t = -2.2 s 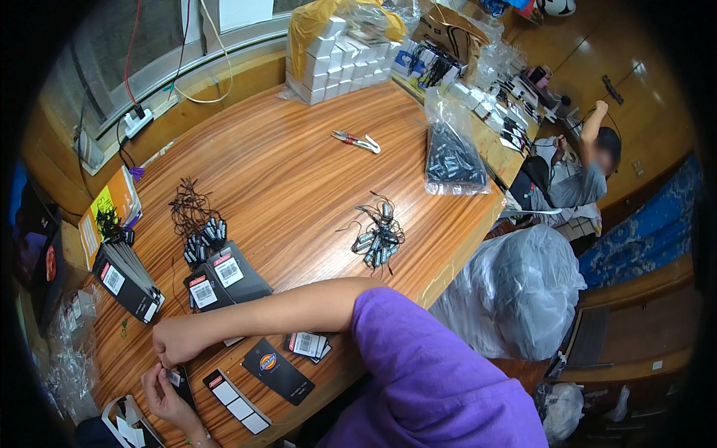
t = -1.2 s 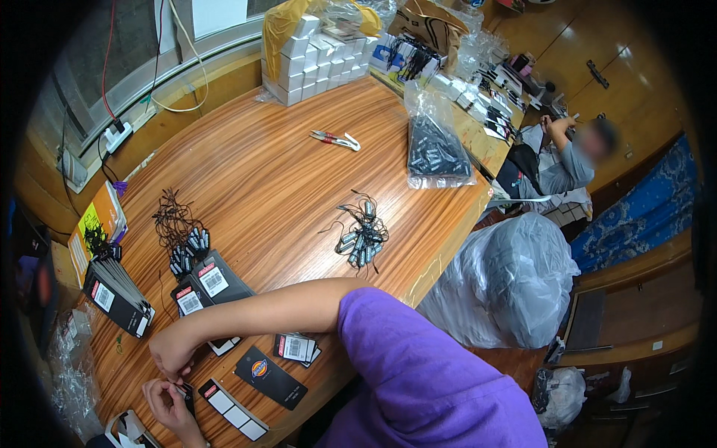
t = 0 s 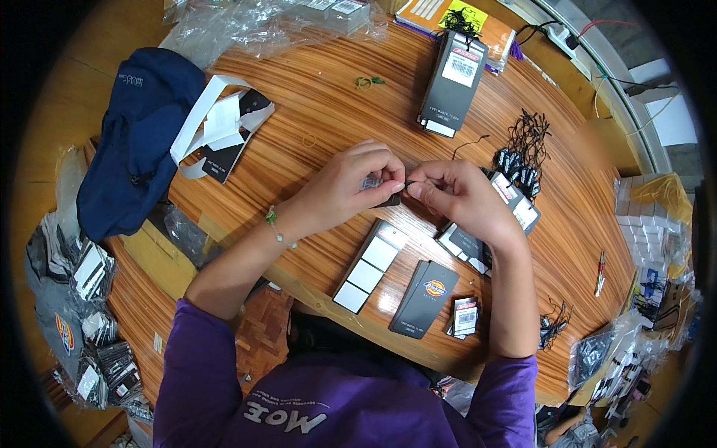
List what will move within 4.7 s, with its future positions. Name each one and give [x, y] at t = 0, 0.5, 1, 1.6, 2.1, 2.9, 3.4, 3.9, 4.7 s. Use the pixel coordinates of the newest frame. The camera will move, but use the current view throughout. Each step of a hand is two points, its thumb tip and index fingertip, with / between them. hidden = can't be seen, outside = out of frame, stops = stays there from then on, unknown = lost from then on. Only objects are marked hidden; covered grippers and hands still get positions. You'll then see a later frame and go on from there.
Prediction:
black hang tag set with barcode and cord: [381, 190] [371, 197] [354, 186] [349, 192] [353, 186] [354, 189] [361, 191] stops

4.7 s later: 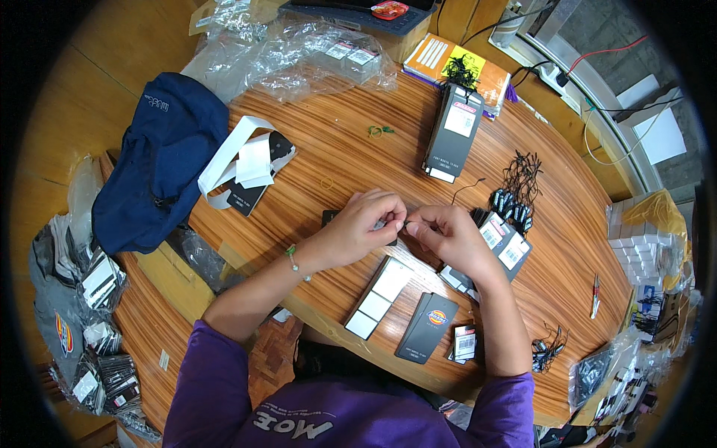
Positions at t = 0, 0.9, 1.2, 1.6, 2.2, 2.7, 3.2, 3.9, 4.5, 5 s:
black hang tag set with barcode and cord: [375, 226] [381, 224] [383, 216] [369, 199] [334, 189] [337, 144] [354, 170] stops
black Dickies logo tag: [427, 327] [427, 327] [427, 327] [427, 327] [427, 327] [427, 327] [427, 327] [425, 331] [452, 357] [454, 352]
left hand: [399, 228]/[395, 223] [403, 222]/[397, 218] [403, 230]/[403, 202] [395, 218]/[402, 180] [342, 129]/[350, 138] [354, 126]/[353, 99] [365, 169]/[362, 124] [421, 336]/[441, 298] [446, 343]/[456, 326] [448, 330]/[458, 310]
right hand: [410, 226]/[409, 229] [413, 222]/[414, 233] [416, 220]/[416, 220] [438, 199]/[439, 200] [448, 190]/[449, 168] [607, 232]/[602, 195] [654, 282]/[663, 249] [458, 344]/[469, 318] [461, 348]/[474, 341] [553, 348]/[554, 345]

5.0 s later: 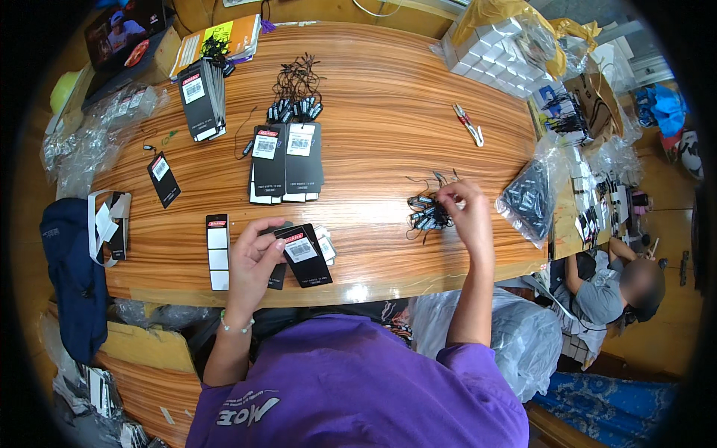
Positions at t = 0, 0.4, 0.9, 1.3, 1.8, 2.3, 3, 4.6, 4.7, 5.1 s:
black Dickies logo tag: [305, 258] [322, 262] [388, 250] [380, 261] [364, 269] [341, 219] [336, 224] [337, 211] [336, 212] [337, 223]
small barcode tag: [298, 246] [317, 254] [389, 246] [383, 256] [367, 261] [340, 213] [340, 215] hidden hidden hidden
black cord with plastic seal: [444, 204] [437, 197] [409, 212] [398, 204] [400, 209] [360, 207] [356, 207] [378, 215] [383, 211] [382, 200]
left hand: [283, 242]/[283, 221] [297, 247]/[302, 237] [377, 234]/[385, 232] [379, 244]/[385, 241] [364, 248]/[372, 242] [332, 209]/[330, 191] [334, 210]/[332, 195] [344, 238]/[350, 230] [345, 238]/[350, 230] [284, 224]/[277, 190]
right hand: [446, 198]/[444, 194] [442, 195]/[445, 193] [413, 210]/[415, 197] [410, 194]/[402, 193] [468, 162]/[458, 162] [358, 210]/[360, 206] [357, 212]/[360, 212] [396, 193]/[390, 196] [410, 183]/[405, 185] [409, 178]/[407, 167]

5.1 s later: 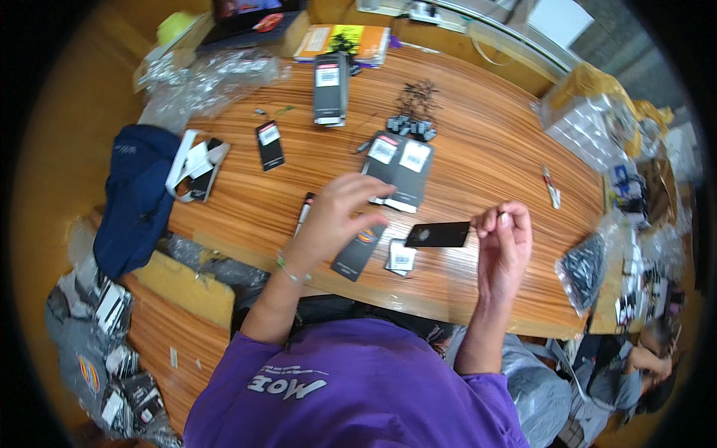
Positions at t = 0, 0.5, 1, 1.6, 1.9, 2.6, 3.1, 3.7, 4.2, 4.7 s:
black Dickies logo tag: [438, 235] [438, 228] [438, 241] [452, 241] [454, 241] [457, 247] [459, 249] hidden hidden [483, 242]
narrow tag with white squares: [305, 215] [308, 228] [442, 222] [464, 221] [470, 221] [483, 224] [490, 226] [461, 201] [491, 260] [501, 229]
black cord with plastic seal: [478, 227] [487, 228] [458, 220] [475, 220] [480, 223] [486, 234] [486, 233] [491, 245] [509, 243] [479, 230]
left hand: [385, 223]/[388, 192] [308, 218]/[309, 184] [434, 215]/[434, 199] [454, 224]/[461, 210] [461, 226]/[468, 213] [468, 225]/[477, 216] [473, 233]/[482, 223] [476, 250]/[487, 247] [467, 236]/[482, 232] [474, 239]/[475, 221]
right hand: [504, 216]/[505, 206] [500, 226]/[506, 213] [458, 221]/[466, 214] [473, 226]/[483, 225] [477, 227]/[485, 232] [490, 230]/[505, 231] [488, 227]/[501, 227] [497, 231]/[493, 232] [569, 232]/[564, 226] [547, 229]/[556, 207]

